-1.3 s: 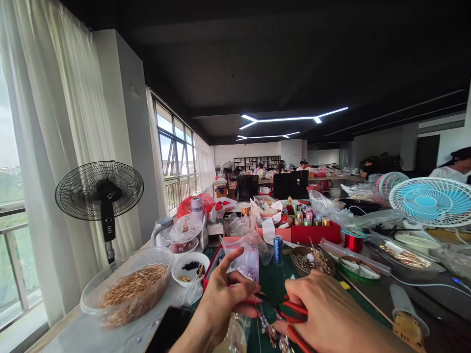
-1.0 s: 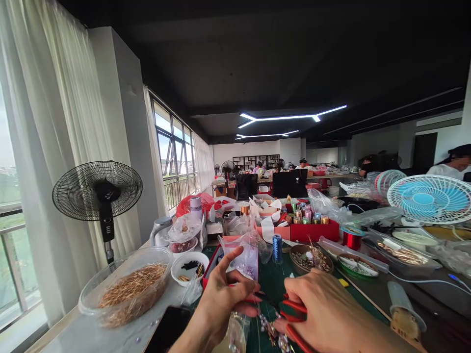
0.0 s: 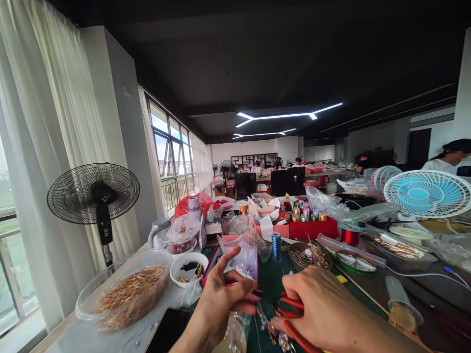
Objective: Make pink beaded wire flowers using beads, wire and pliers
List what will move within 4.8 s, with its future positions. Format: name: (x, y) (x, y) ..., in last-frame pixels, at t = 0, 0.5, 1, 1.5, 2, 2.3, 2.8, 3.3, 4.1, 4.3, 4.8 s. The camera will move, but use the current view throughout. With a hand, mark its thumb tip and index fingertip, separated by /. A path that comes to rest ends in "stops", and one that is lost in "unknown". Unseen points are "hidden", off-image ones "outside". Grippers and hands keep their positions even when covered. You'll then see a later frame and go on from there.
red-handled pliers: (288, 311) (289, 312) (289, 313) (289, 313) (289, 313) (289, 314) (288, 314) (288, 314) (297, 328) (308, 294) (309, 297)
left hand: (257, 281)/(238, 251) (258, 282)/(238, 252) (259, 284)/(240, 253) (258, 283)/(239, 253) (258, 283)/(240, 253) (258, 284)/(240, 254) (260, 285)/(240, 253) (259, 285)/(239, 252) (267, 288)/(246, 256) (272, 292)/(252, 258) (280, 337)/(269, 283)
right hand: (279, 321)/(306, 312) (281, 321)/(307, 311) (281, 320)/(307, 315) (279, 321)/(304, 317) (280, 322)/(303, 318) (280, 321)/(305, 318) (280, 322)/(301, 319) (278, 319)/(299, 318) (299, 323)/(310, 331) (286, 318)/(283, 296) (291, 321)/(300, 301)

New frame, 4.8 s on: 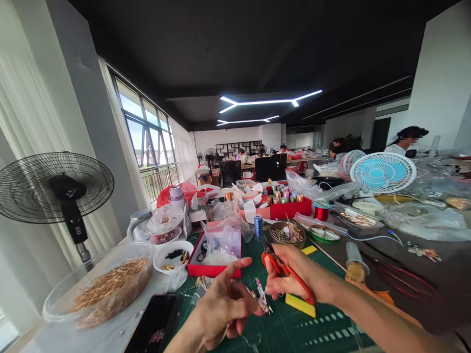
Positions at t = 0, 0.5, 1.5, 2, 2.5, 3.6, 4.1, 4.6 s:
red-handled pliers: (281, 268) (315, 278) (312, 288) stops
small clear plastic bag: (204, 287) (204, 287) (204, 287) (204, 287) (204, 287) (214, 298) (213, 298) (210, 297)
left hand: (255, 306)/(248, 261) (280, 321)/(283, 294) (266, 314)/(274, 304) (248, 334)/(265, 335) (208, 273)/(210, 263) (203, 281)/(200, 280) (202, 275)/(200, 271) unknown
right hand: (265, 291)/(273, 273) (310, 289)/(318, 284) unknown

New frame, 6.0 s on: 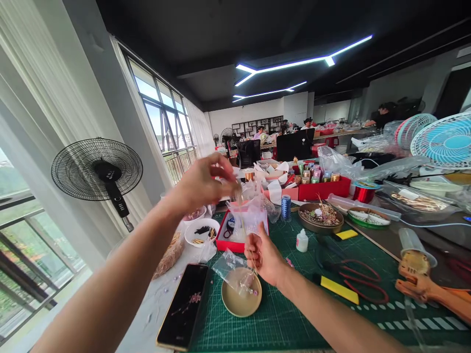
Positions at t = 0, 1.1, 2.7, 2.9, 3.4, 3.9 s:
small clear plastic bag: (234, 270) (234, 270) hidden (247, 276) (239, 262) (240, 258)
thin wire strands: (247, 235) (269, 236) (277, 284) (280, 274) (293, 298) hidden
left hand: (239, 188)/(232, 178) (272, 245)/(269, 228) unknown
right hand: (260, 218)/(252, 245) (277, 203)/(269, 209) (275, 222)/(272, 231) (271, 219)/(268, 228) (248, 258)/(248, 263) (241, 248)/(251, 253)

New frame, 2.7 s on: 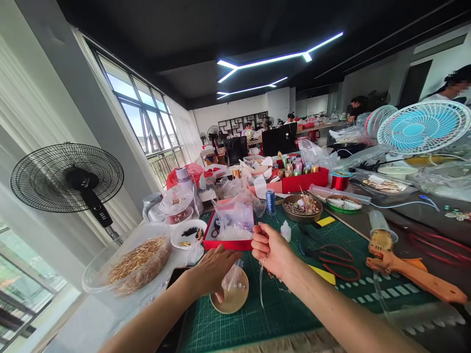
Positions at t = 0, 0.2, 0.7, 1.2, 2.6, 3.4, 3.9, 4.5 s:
small clear plastic bag: hidden (233, 276) (223, 264) (221, 260) (228, 260) (233, 254) (229, 250) (221, 251)
thin wire strands: (261, 279) (264, 270) (277, 291) hidden hidden hidden hidden hidden
right hand: (258, 219)/(255, 228) (254, 217)/(251, 226) (234, 257)/(235, 263) (224, 249)/(234, 253) (213, 199)/(207, 220) (231, 201)/(220, 208) (244, 245)/(245, 237) (228, 243)/(229, 232)

